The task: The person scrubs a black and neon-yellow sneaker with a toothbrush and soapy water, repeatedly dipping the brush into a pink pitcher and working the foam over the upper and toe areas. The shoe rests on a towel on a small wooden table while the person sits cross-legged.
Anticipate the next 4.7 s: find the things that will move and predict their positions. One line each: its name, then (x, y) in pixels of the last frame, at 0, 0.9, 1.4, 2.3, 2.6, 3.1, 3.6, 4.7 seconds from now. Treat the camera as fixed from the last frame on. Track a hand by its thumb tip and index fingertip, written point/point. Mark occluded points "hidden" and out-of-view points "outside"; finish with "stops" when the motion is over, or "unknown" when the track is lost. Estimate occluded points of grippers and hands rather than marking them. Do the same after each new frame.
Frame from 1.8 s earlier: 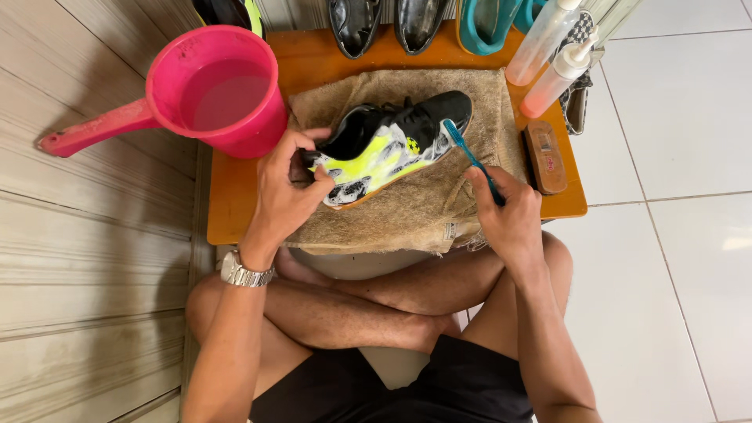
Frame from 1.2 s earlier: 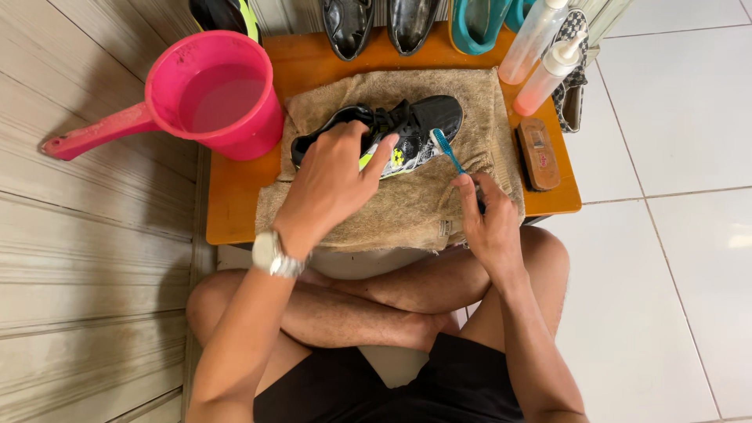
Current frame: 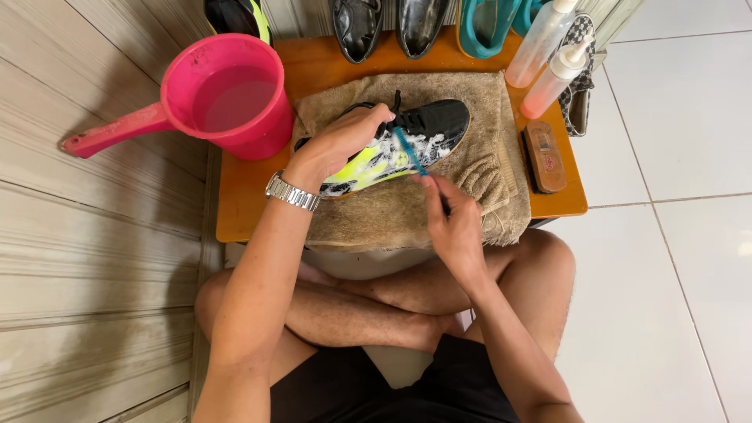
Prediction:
black and neon-yellow sneaker: (384, 145) (381, 144) (384, 146) (385, 146) (385, 146) (382, 147) (370, 144) (348, 144)
teal toothbrush: (419, 167) (442, 162) (461, 163) (457, 140) (472, 136) (476, 143) (456, 141) (438, 153)
left hand: (398, 111)/(386, 118) (389, 116)/(380, 121) (409, 127)/(382, 152) (406, 122)/(378, 147) (405, 123)/(378, 148) (399, 130)/(383, 151) (382, 124)/(368, 141) (355, 123)/(351, 134)
right hand: (427, 183)/(413, 184) (447, 179)/(442, 175) (471, 176)/(457, 177) (460, 146)/(454, 150) (479, 142)/(472, 147) (483, 152)/(477, 157) (461, 151)/(454, 153) (445, 163)/(434, 167)

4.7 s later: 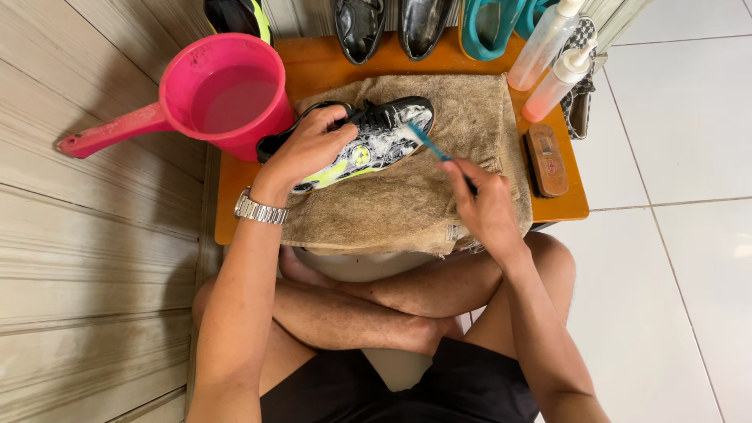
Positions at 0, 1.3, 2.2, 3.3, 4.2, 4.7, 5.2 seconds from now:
teal toothbrush: (441, 155) (445, 162) (448, 157) (437, 162) (447, 161) (462, 152) (450, 168)
left hand: (356, 124)/(352, 135) (357, 125)/(356, 132) (354, 126)/(356, 128) (356, 126)/(357, 125) (355, 128)/(354, 136) (365, 119)/(339, 128) (366, 150)/(352, 146)
right hand: (447, 165)/(436, 169) (453, 171)/(443, 173) (456, 167)/(448, 167) (442, 174)/(434, 173) (455, 173)/(443, 174) (468, 164)/(456, 165) (458, 176)/(447, 179)

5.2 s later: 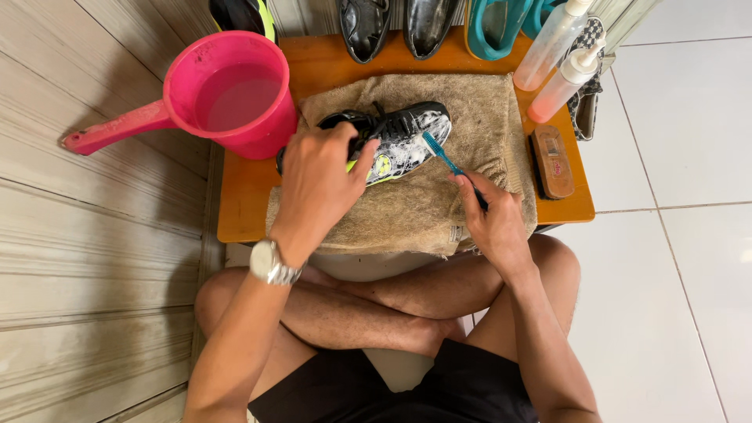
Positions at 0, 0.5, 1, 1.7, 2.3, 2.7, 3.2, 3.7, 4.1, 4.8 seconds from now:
black and neon-yellow sneaker: (367, 145) (366, 152) (365, 133) (363, 128) (364, 131) (366, 130) (368, 136) (361, 127) (361, 127) (360, 134)
teal toothbrush: (454, 168) (452, 165) (465, 147) (431, 155) (430, 162) (430, 157) (441, 151) (424, 150) (388, 164) (277, 89)
left hand: (369, 149)/(356, 146) (296, 187)/(278, 144) (284, 145)/(288, 115) (273, 140)/(284, 109) (275, 145)/(283, 112) (281, 145)/(283, 109) (301, 160)/(292, 123) (283, 148)/(283, 115) (283, 152)/(284, 115) (281, 151)/(289, 115)
right hand: (462, 177)/(450, 180) (461, 179)/(449, 182) (475, 159)/(460, 162) (440, 172)/(424, 175) (441, 172)/(426, 178) (438, 173)/(423, 177) (449, 163)/(435, 169) (430, 169)/(418, 169) (397, 180)/(384, 181) (275, 98)/(278, 88)

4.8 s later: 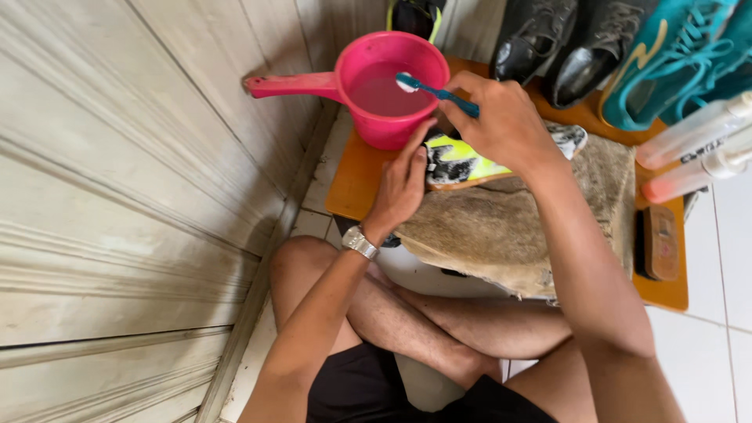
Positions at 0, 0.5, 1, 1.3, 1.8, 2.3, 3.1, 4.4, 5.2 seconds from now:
teal toothbrush: (444, 95) (432, 83) (504, 140) (496, 193) (473, 202) (462, 176) (507, 190) (529, 190) (586, 182)
left hand: (419, 149)/(434, 121) (421, 150)/(434, 117) (415, 160)/(433, 122) (412, 156)/(430, 118) (415, 162)/(433, 122) (414, 159)/(435, 119) (407, 161)/(426, 123) (418, 158)/(432, 122) (424, 155)/(434, 117)
right hand: (442, 103)/(442, 94) (422, 87)/(426, 74) (510, 157)/(504, 152) (501, 210)/(490, 203) (480, 211)/(470, 206) (467, 188)/(461, 189) (508, 207)/(503, 195) (528, 204)/(516, 205) (586, 193)/(569, 196)

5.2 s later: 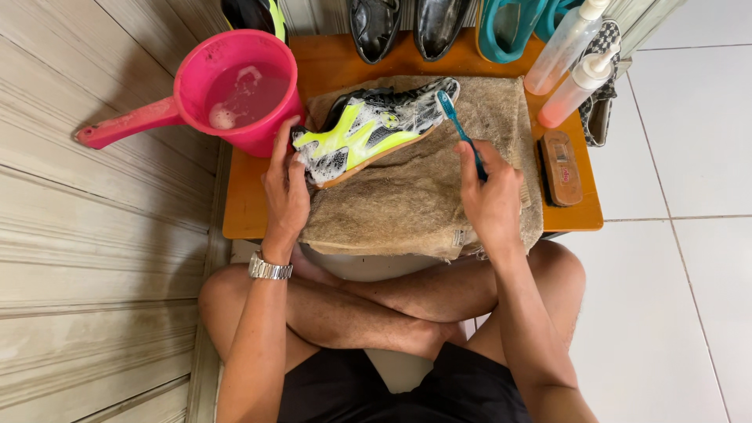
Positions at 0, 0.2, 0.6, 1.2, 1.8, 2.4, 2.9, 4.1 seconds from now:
teal toothbrush: (463, 134) (423, 159) (485, 117) (468, 126) (454, 149) (455, 145) (424, 159) (406, 145)
right hand: (465, 147)/(454, 152) (434, 167)/(425, 172) (488, 126)/(478, 133) (476, 137)/(463, 148) (461, 158)/(450, 169) (460, 161)/(450, 171) (427, 172)/(416, 179) (404, 161)/(397, 167)

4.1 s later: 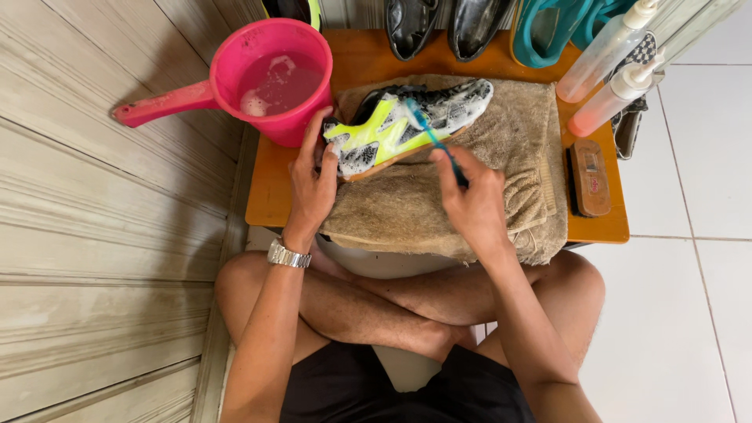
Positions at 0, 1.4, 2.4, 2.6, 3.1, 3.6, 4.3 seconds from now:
teal toothbrush: (437, 142) (373, 156) (405, 172) (404, 176) (424, 155) (473, 148) (475, 154)
right hand: (434, 158)/(426, 164) (373, 170)/(378, 179) (409, 188)/(403, 191) (407, 190)/(401, 193) (425, 174)/(416, 180) (472, 162)/(459, 167) (477, 163)/(463, 173)

